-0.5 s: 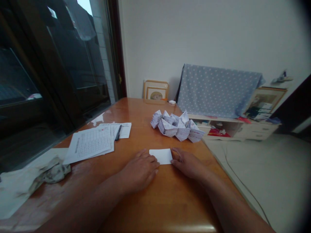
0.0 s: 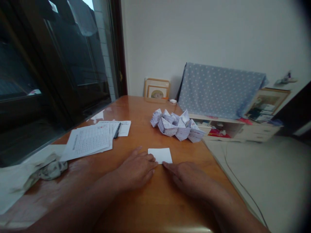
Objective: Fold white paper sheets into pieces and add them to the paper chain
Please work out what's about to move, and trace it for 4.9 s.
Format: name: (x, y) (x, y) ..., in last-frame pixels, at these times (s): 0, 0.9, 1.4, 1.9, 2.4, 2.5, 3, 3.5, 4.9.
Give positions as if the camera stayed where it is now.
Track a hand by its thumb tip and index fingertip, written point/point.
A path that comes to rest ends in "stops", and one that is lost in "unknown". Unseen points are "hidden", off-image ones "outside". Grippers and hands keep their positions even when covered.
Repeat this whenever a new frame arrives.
folded white paper sheet: (160, 156) (161, 156) (162, 157) (161, 159) (159, 162) (159, 162) (161, 170) (163, 172) (158, 177)
left hand: (153, 171)/(160, 169) (159, 175)/(162, 170) (162, 183)/(166, 173) (162, 172)/(166, 165) (150, 145)/(154, 147) (153, 150)/(157, 147) (162, 179)/(164, 167) (166, 182)/(160, 168) (158, 174)/(159, 162)
right hand: (174, 174)/(165, 167) (174, 156)/(173, 159) (173, 157)/(171, 157) (173, 159)/(169, 155) (173, 157)/(171, 156) (174, 158)/(171, 157) (171, 158)/(166, 156) (169, 162)/(169, 155) (170, 173)/(167, 175)

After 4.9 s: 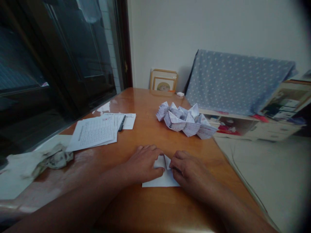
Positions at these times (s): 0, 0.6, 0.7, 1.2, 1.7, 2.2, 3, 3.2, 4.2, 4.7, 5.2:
left hand: (163, 170)/(164, 158) (162, 171)/(166, 156) (162, 170)/(167, 157) (163, 171)/(166, 157) (162, 171)/(167, 157) (163, 171)/(167, 157) (165, 169)/(166, 157) (166, 169)/(166, 158) (164, 170)/(165, 156) (165, 171)/(169, 153) (166, 171)/(169, 154)
right hand: (176, 170)/(173, 172) (175, 170)/(173, 174) (174, 171)/(172, 175) (173, 171)/(172, 175) (172, 172)/(173, 176) (173, 173)/(173, 176) (176, 178)/(170, 178) (178, 178)/(172, 177) (170, 168)/(165, 162) (171, 169)/(167, 165) (185, 179)/(181, 179)

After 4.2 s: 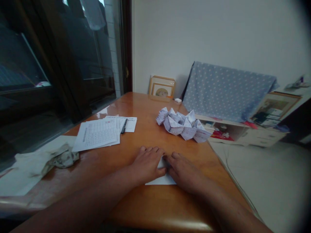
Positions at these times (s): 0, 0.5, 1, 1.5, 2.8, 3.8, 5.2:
left hand: (165, 170)/(166, 157) (166, 171)/(170, 154) (167, 170)/(170, 155) (167, 170)/(170, 155) (157, 154)/(156, 145) (162, 167)/(167, 167) (167, 180)/(168, 177)
right hand: (171, 168)/(166, 163) (172, 168)/(168, 166) (185, 177)/(180, 178) (192, 184)/(190, 188) (170, 169)/(165, 165) (175, 168)/(170, 164) (175, 168)/(169, 165)

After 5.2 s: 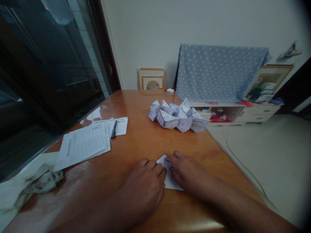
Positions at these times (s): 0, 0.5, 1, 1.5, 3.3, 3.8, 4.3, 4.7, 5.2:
left hand: (165, 184)/(166, 180) (164, 186)/(166, 180) (167, 187)/(166, 180) (165, 180)/(166, 179) (163, 173)/(166, 162) (162, 175)/(163, 165) (152, 181)/(154, 173) (146, 187)/(147, 179) (157, 174)/(158, 175)
right hand: (173, 168)/(167, 164) (170, 165)/(166, 166) (170, 160)/(168, 159) (166, 158)/(168, 156) (166, 158)/(167, 154) stops

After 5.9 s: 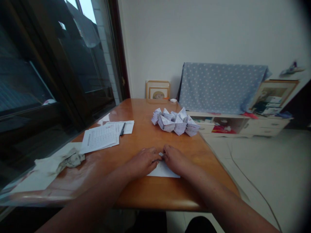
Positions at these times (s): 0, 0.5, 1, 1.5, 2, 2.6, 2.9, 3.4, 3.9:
left hand: (159, 163)/(163, 163) (159, 163)/(164, 162) (159, 169)/(163, 162) (161, 179)/(164, 162) (161, 178)/(164, 162) (161, 176)/(164, 163) (159, 177)/(163, 162) (152, 163)/(154, 161) (150, 164)/(159, 160)
right hand: (166, 156)/(164, 155) (180, 176)/(175, 175) (180, 175)/(179, 154) (175, 170)/(178, 151) (176, 171)/(179, 151) (170, 176)/(169, 158) (170, 171)/(167, 171) (173, 164)/(171, 164) (173, 164)/(172, 162)

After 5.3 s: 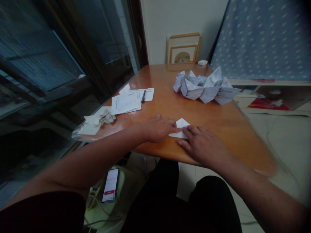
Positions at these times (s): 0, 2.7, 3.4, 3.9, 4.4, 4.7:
folded white paper sheet: (180, 129) hidden hidden (185, 126) (182, 127) (182, 122)

